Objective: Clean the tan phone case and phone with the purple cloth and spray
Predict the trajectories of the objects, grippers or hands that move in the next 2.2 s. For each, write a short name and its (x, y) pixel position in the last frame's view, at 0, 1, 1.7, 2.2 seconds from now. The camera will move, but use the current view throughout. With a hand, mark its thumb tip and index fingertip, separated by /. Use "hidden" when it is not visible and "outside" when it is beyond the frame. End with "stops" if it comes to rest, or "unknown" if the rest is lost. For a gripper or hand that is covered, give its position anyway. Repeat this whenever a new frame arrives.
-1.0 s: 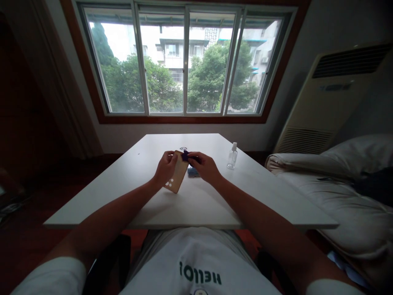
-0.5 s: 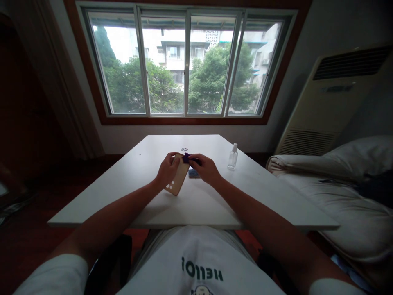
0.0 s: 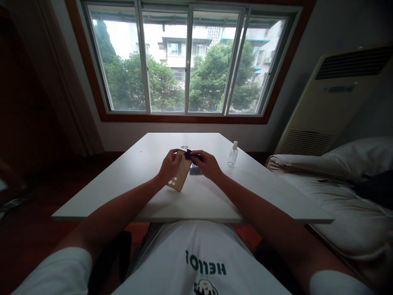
tan phone case: (179, 172) (185, 178) (192, 179) (190, 175)
left hand: (182, 154)/(181, 152) (186, 158)/(184, 152) stops

